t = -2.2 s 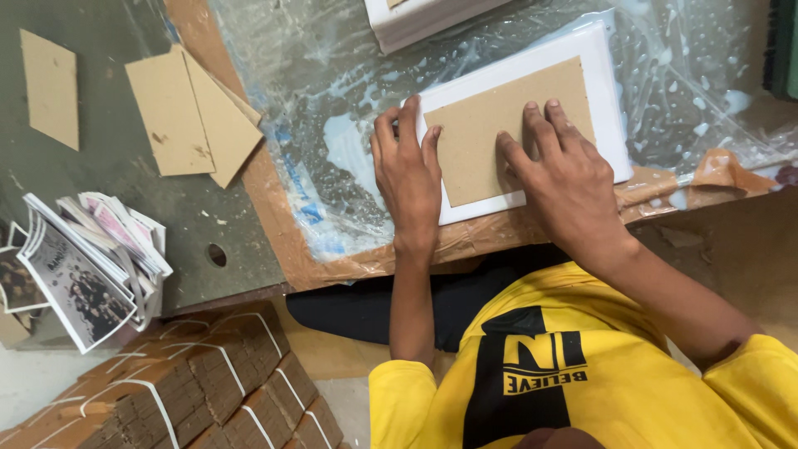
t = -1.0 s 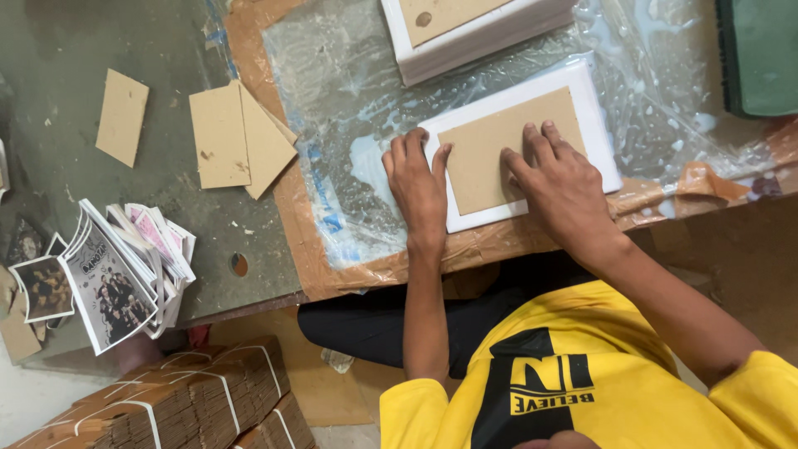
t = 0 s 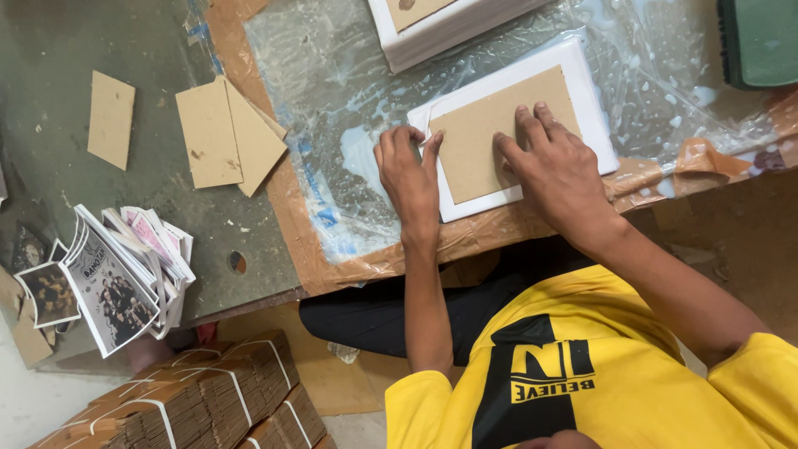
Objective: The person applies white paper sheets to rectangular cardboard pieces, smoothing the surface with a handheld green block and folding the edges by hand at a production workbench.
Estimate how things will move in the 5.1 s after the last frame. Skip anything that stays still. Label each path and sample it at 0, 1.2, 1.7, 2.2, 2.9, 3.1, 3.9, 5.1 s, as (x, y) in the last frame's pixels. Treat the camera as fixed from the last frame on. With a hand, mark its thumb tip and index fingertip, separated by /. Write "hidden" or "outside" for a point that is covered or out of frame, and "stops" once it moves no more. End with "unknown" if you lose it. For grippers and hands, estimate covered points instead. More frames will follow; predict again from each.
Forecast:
tan cardboard rectangle with small spots: (505, 135) (478, 32) outside outside stops
white paper sheet: (586, 105) (487, 123) outside (454, 11) stops
tan cardboard rectangle with many stains: (208, 135) (208, 135) (208, 135) (208, 135) (208, 135) (208, 135) (208, 135) (232, 134)
green block brush: (762, 40) (762, 40) (762, 40) (762, 40) outside outside (637, 104) (654, 99)
left hand: (439, 139)/(418, 136) (416, 103)/(336, 27) outside (392, 143)/(329, 89) (455, 190)/(427, 115) (455, 193)/(429, 117) (422, 191)/(426, 132) (261, 141)/(224, 141)
right hand: (512, 166)/(502, 136) (622, 193)/(617, 163) (672, 207)/(671, 169) (708, 141)/(726, 100) outside (634, 34)/outside (612, 137)/(630, 69) (654, 199)/(675, 150)

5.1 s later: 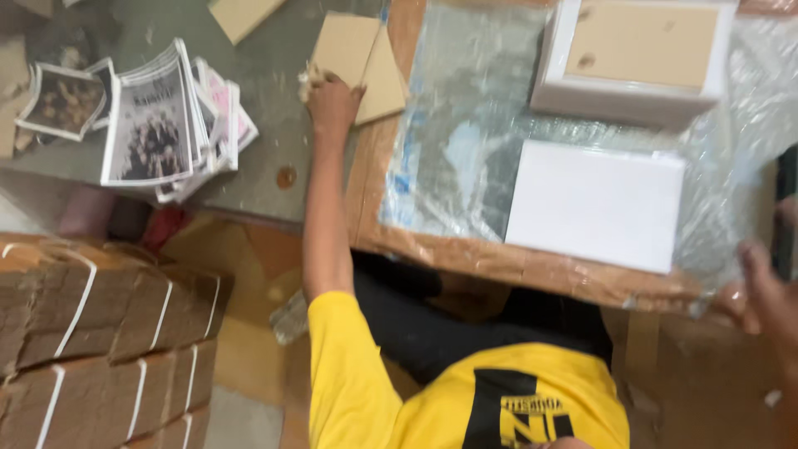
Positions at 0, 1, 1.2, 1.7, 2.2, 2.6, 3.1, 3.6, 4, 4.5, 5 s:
tan cardboard rectangle with many stains: (343, 56) (630, 188) (630, 181) (641, 168) (636, 170) (645, 175) (639, 173) (635, 171) (632, 174) stops
white paper sheet: (596, 206) (596, 206) (596, 206) (696, 184) (692, 188) (698, 184) (697, 184) (698, 185) (692, 193) (691, 200) (690, 206)
green block brush: (787, 212) outside stops
left hand: (358, 78)/(323, 59) (556, 234)/(596, 209) (563, 228)/(591, 201) (569, 165)/(546, 121) (567, 163)/(544, 124) (579, 163)/(560, 129) (546, 224)/(565, 196) (535, 218)/(551, 203) (535, 222)/(546, 204) (533, 216)/(546, 203) (535, 210)/(545, 201)
right hand: (735, 297)/(775, 263) (678, 234)/(691, 205) (683, 225)/(689, 204) (626, 214)/(640, 178) (620, 213)/(638, 178) (624, 211)/(643, 175) (623, 207)/(640, 172) stops

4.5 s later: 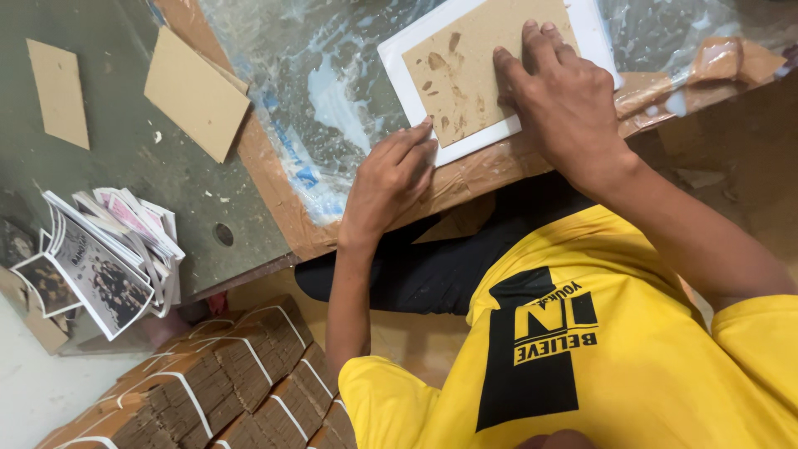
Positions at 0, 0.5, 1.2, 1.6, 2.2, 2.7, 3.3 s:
tan cardboard rectangle with many stains: (491, 62) (492, 65) (506, 70) (518, 72) outside outside outside
white paper sheet: (590, 31) (594, 40) (502, 148) (624, 7) (471, 78) outside outside
left hand: (428, 159)/(430, 141) (428, 152)/(429, 138) (432, 147)/(404, 116) (461, 125)/(386, 53) (383, 77)/(272, 3) outside (315, 56)/(232, 18)
right hand: (510, 95)/(503, 50) (510, 91)/(508, 50) (522, 95)/(524, 43) (530, 92)/(534, 55) (744, 84)/(742, 35) (783, 119)/outside (792, 130)/outside

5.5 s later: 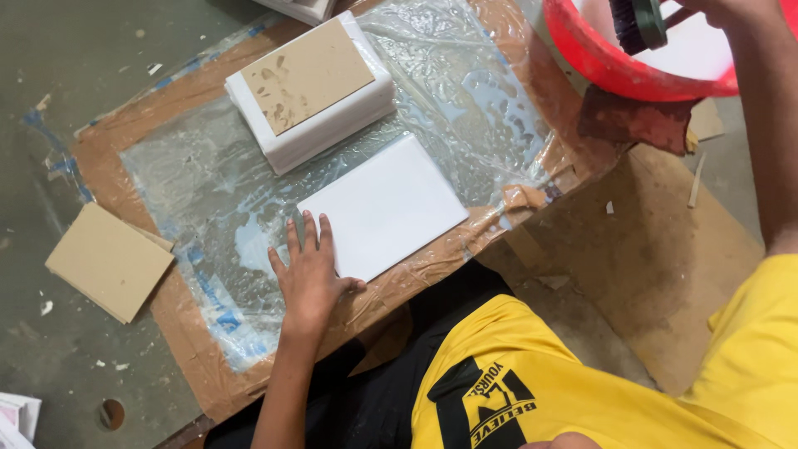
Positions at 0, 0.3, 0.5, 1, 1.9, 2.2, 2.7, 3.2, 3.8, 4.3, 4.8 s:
green block brush: hidden hidden (452, 106) (454, 107) (502, 57) (521, 86) hidden hidden hidden hidden hidden
left hand: (364, 294)/(319, 217) (362, 291)/(318, 215) (363, 291)/(322, 216) (363, 288)/(321, 213) (364, 283)/(317, 208) (357, 279)/(311, 199) (351, 272)/(311, 198) (360, 280)/(318, 209) (371, 286)/(325, 212) (366, 285)/(320, 212) (358, 284)/(317, 215)

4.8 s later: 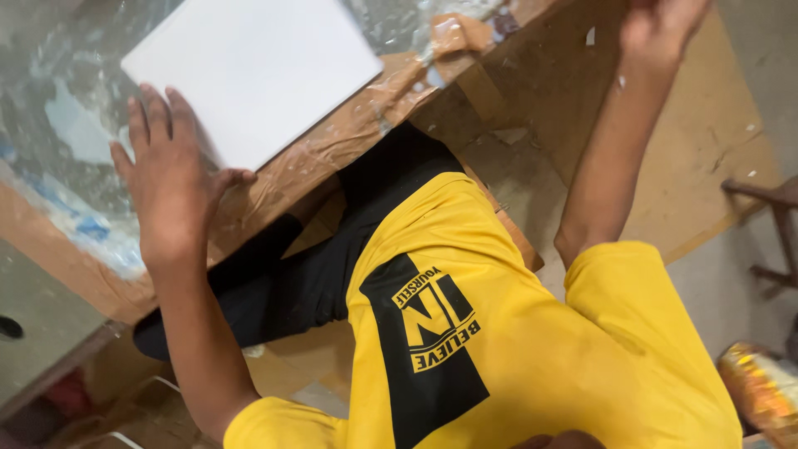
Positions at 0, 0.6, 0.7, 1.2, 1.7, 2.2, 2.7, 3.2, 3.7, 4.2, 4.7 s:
worn gray-brown cardboard scrap: hidden (636, 56) (632, 47) (531, 68) (497, 58) (494, 44) (502, 40) (508, 37) (529, 63) (488, 45) (527, 64)
left hand: (256, 182)/(167, 90) (242, 181)/(167, 118) (241, 181)/(167, 119) (245, 181)/(162, 111) (245, 183)/(163, 118) (250, 185)/(168, 116) (254, 188)/(173, 110) (255, 184)/(173, 99) (248, 177)/(167, 91) (243, 174)/(160, 82) (238, 177)/(149, 81)
right hand: outside (673, 78)/(679, 52) (664, 76)/(658, 51) (542, 87)/(591, 47) (499, 78)/(544, 30) (465, 82)/(523, 9) (471, 79)/(521, 21) (467, 75)/(532, 33) (488, 97)/(543, 67) (456, 63)/(474, 56) (488, 81)/(519, 59)

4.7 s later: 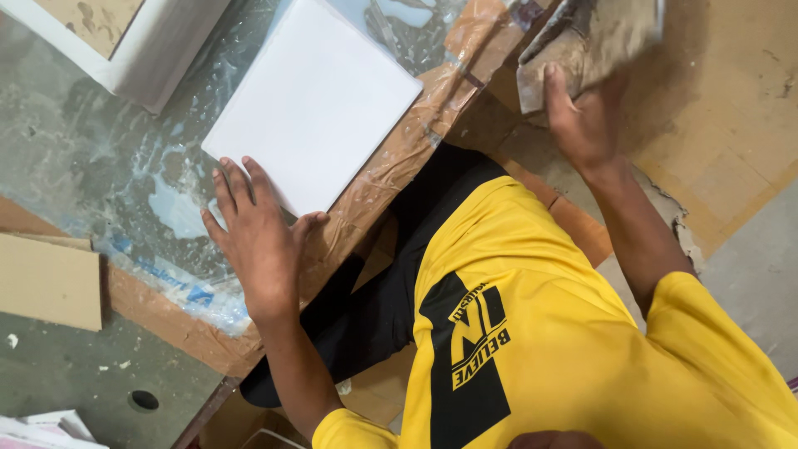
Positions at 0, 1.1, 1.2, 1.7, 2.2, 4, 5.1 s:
worn gray-brown cardboard scrap: (592, 44) (456, 153) (459, 147) (486, 125) (626, 98) hidden hidden
left hand: (327, 221)/(242, 159) (324, 222)/(239, 153) (323, 222)/(239, 153) (320, 223)/(240, 153) (316, 225)/(227, 151) (320, 207)/(230, 124) (326, 210)/(233, 127)
right hand: (550, 72)/(582, 40) (439, 136)/(456, 140) (443, 129)/(459, 135) (482, 96)/(480, 96) (649, 67)/(662, 66) unknown

